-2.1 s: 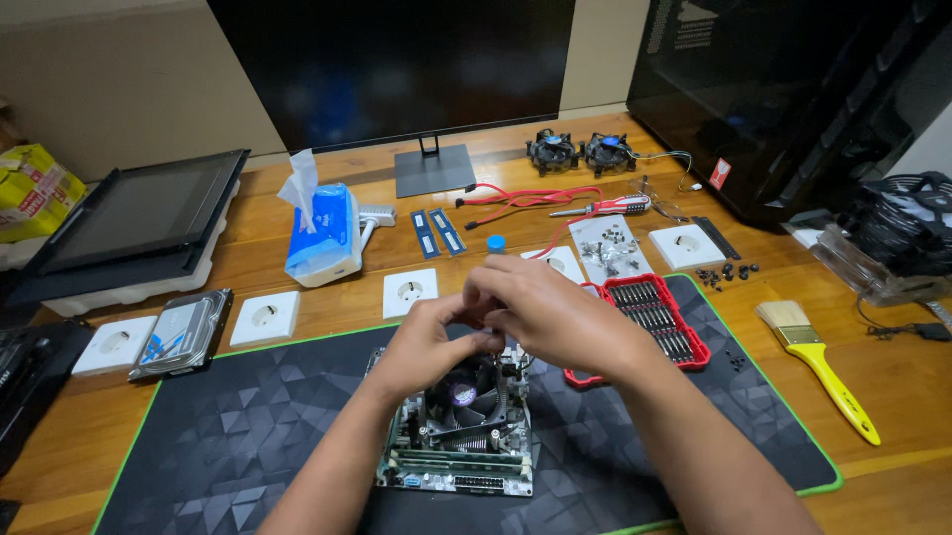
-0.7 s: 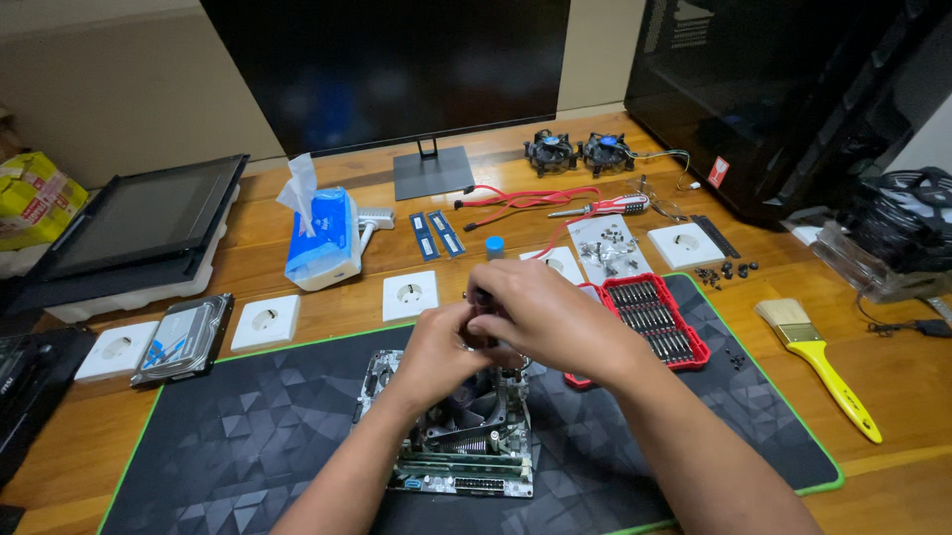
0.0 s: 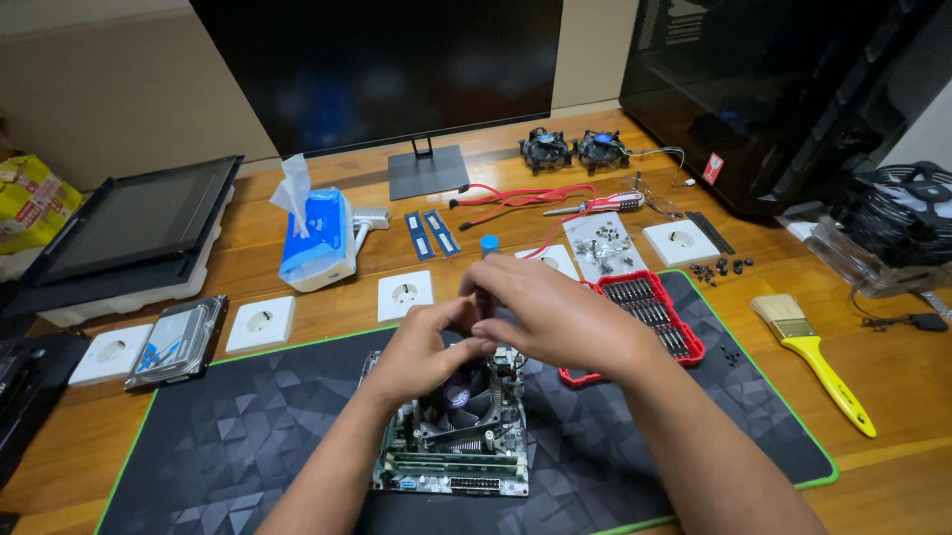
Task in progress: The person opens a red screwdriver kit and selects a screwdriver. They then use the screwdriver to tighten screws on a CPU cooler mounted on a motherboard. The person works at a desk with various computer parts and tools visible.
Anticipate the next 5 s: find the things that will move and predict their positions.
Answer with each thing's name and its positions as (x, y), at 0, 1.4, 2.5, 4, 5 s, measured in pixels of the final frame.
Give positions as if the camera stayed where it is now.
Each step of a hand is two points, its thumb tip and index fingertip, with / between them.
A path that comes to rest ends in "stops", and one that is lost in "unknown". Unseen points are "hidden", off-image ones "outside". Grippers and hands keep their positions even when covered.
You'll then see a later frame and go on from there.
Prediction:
red and black screwdriver: (482, 317) (486, 372) (484, 396) (488, 314) (482, 317)
left hand: (493, 346)/(484, 337) (495, 417)/(489, 408) (487, 429)/(479, 409) (489, 341)/(506, 336) (491, 345)/(503, 338)
right hand: (477, 329)/(472, 312) (475, 374)/(477, 357) (481, 394)/(478, 411) (480, 313)/(497, 307) (468, 314)/(486, 313)

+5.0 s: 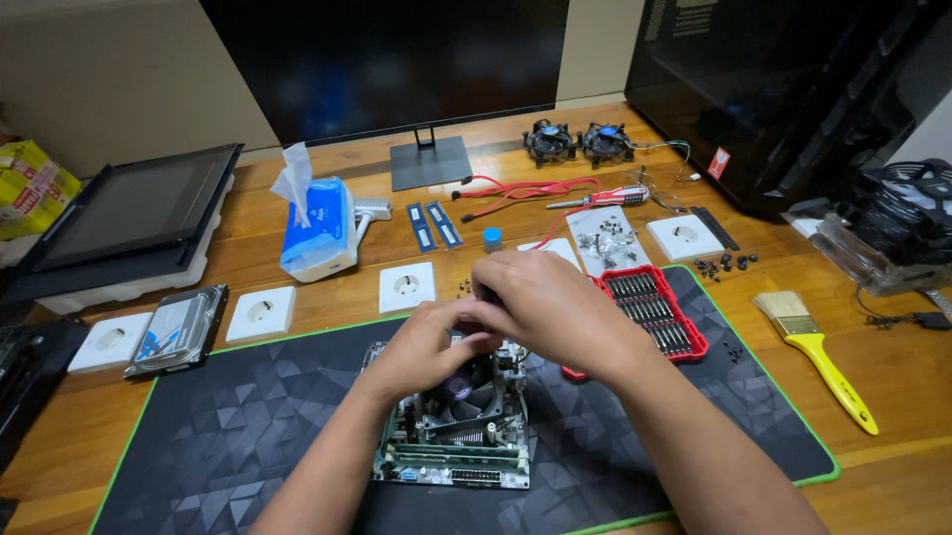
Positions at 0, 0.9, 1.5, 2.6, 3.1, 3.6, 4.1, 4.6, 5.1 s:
left hand: (493, 338)/(505, 331) (507, 346)/(487, 325) (501, 339)/(496, 325) (502, 336)/(488, 316) (498, 338)/(490, 310) (500, 336)/(488, 309) (497, 341)/(486, 316) (507, 341)/(499, 314) (509, 357)/(493, 341)
right hand: (472, 306)/(490, 305) (474, 319)/(486, 297) (486, 320)/(477, 307) (479, 332)/(474, 313) (478, 323)/(478, 308) (466, 325)/(479, 301) (473, 315)/(479, 307) (480, 327)/(473, 298) (485, 314)/(480, 309)

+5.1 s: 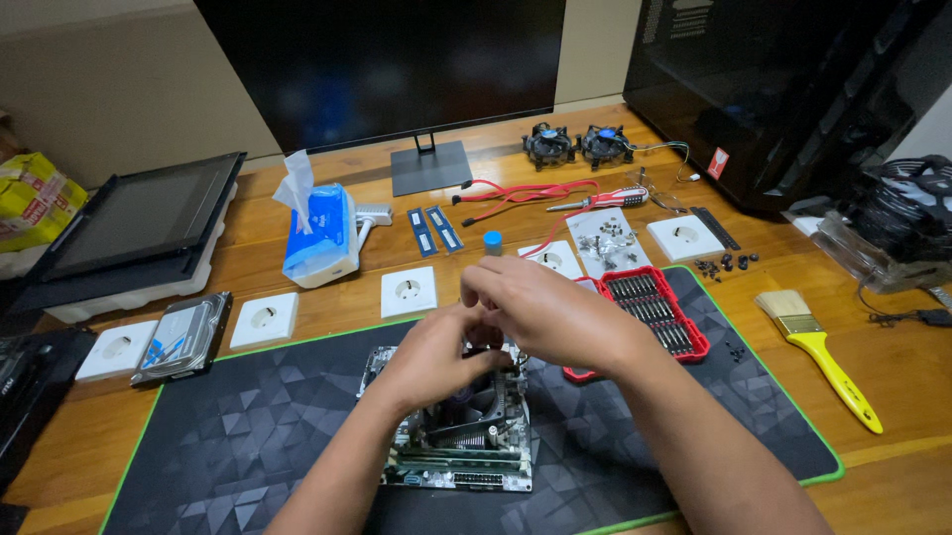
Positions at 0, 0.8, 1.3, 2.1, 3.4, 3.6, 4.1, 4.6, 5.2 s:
right hand: (484, 317)/(479, 312) (487, 320)/(476, 311) (481, 315)/(488, 304) (491, 327)/(477, 306) (473, 329)/(479, 309) (479, 317)/(489, 311) (482, 337)/(473, 323) (477, 317)/(476, 303) (471, 311)/(478, 298)

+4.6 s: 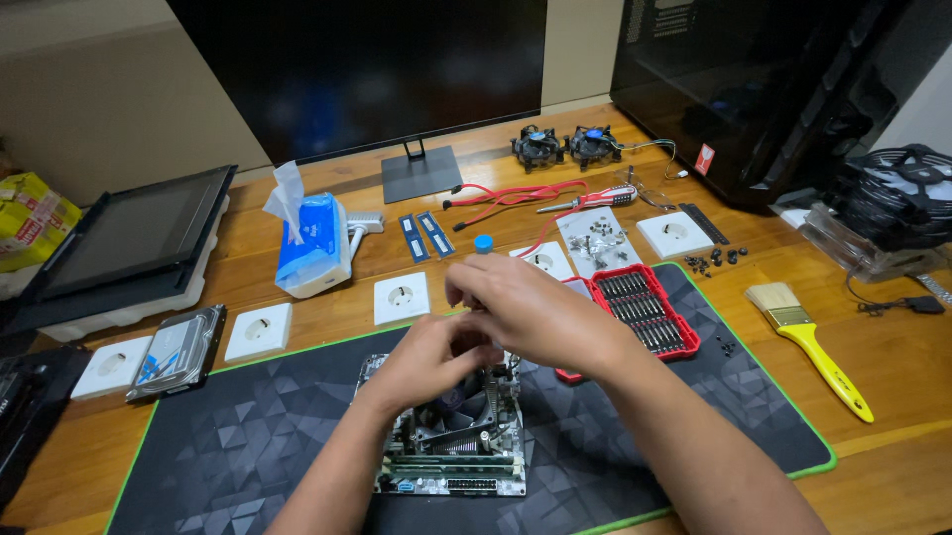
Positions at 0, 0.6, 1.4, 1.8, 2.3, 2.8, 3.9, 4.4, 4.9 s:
left hand: (498, 354)/(503, 346) (494, 353)/(499, 337) (500, 356)/(503, 334) (488, 352)/(481, 356) (497, 354)/(491, 351) (493, 353)/(499, 341) (492, 352)/(497, 343) (498, 358)/(503, 342) (492, 362)/(492, 351)
right hand: (466, 321)/(464, 307) (459, 315)/(467, 302) (466, 316)/(472, 307) (473, 333)/(468, 329) (468, 330)/(465, 314) (461, 323)/(471, 299) (465, 317)/(467, 308) (460, 321)/(479, 300) (467, 330)/(461, 324)

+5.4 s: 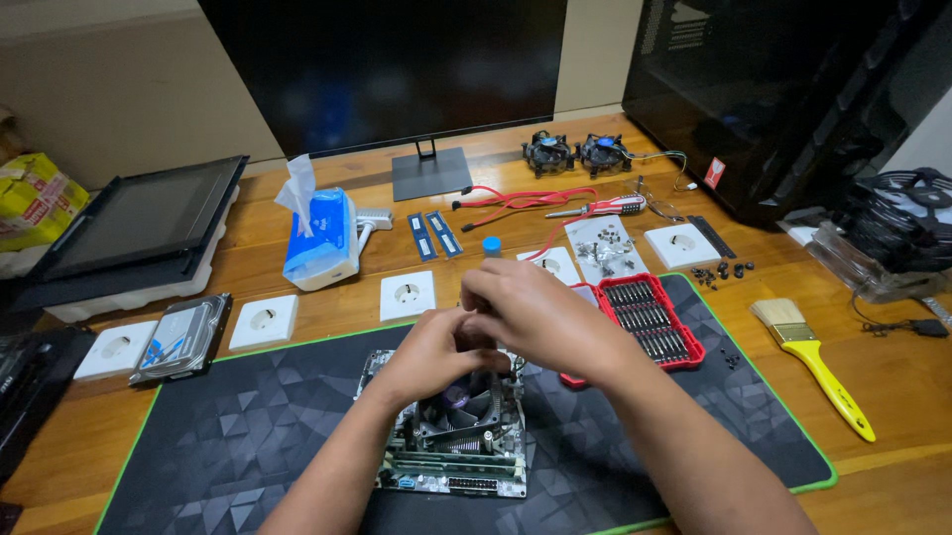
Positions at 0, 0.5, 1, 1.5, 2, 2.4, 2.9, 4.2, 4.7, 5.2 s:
red and black screwdriver: (482, 318) (484, 309) (480, 322) (478, 316) (480, 309) (486, 313) (492, 312) (502, 296) (597, 274) (719, 365)
left hand: (502, 365)/(497, 348) (499, 359)/(488, 341) (498, 355)/(492, 354) (501, 361)/(484, 352) (505, 358)/(486, 349) (500, 347)/(496, 349) (483, 467)/(487, 350) (485, 429)/(477, 341) (475, 430)/(469, 346) (484, 443)/(488, 344)
right hand: (469, 325)/(471, 314) (473, 330)/(483, 303) (481, 330)/(472, 330) (479, 331)/(476, 317) (473, 322)/(480, 302) (480, 319)/(472, 309) (483, 322)/(478, 305) (483, 308)/(491, 290) (600, 286)/(619, 272) (728, 379)/(742, 390)

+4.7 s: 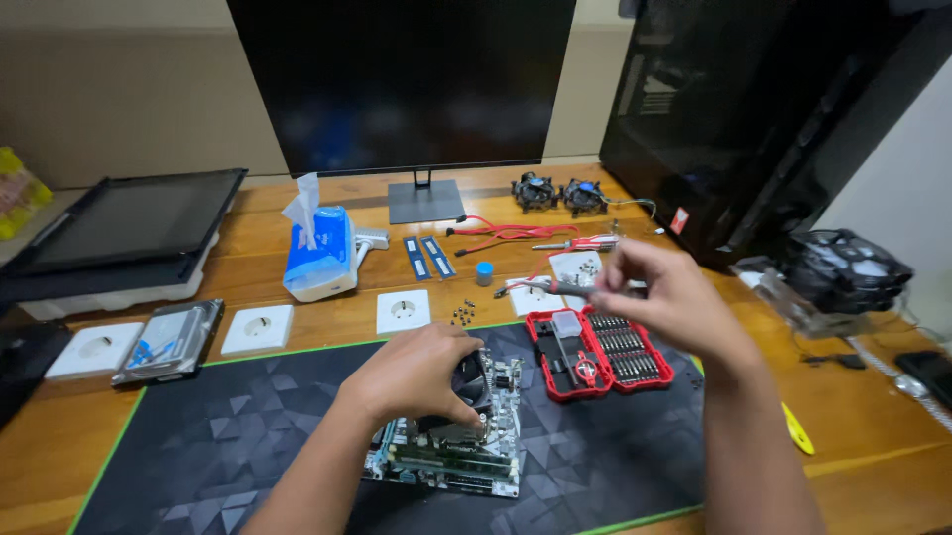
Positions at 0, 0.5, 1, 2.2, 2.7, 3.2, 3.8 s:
red and black screwdriver: (595, 293) (687, 387) (698, 409) (703, 423) stops
black CPU cooler with purple fan label: (460, 388) (464, 391) (465, 391) (464, 374) (479, 378) (474, 364) (466, 355)
left hand: (482, 429)/(474, 355) (486, 445)/(488, 356) (483, 437)/(487, 359) (474, 427)/(476, 337) (494, 427)/(497, 343) (438, 421)/(439, 325) (434, 392)/(428, 328)
right hand: (595, 305)/(613, 293) (695, 400)/(707, 410) (697, 423)/(712, 431) (474, 441)/(476, 328) (483, 443)/(483, 337) (489, 423)/(497, 332) (488, 425)/(488, 323)

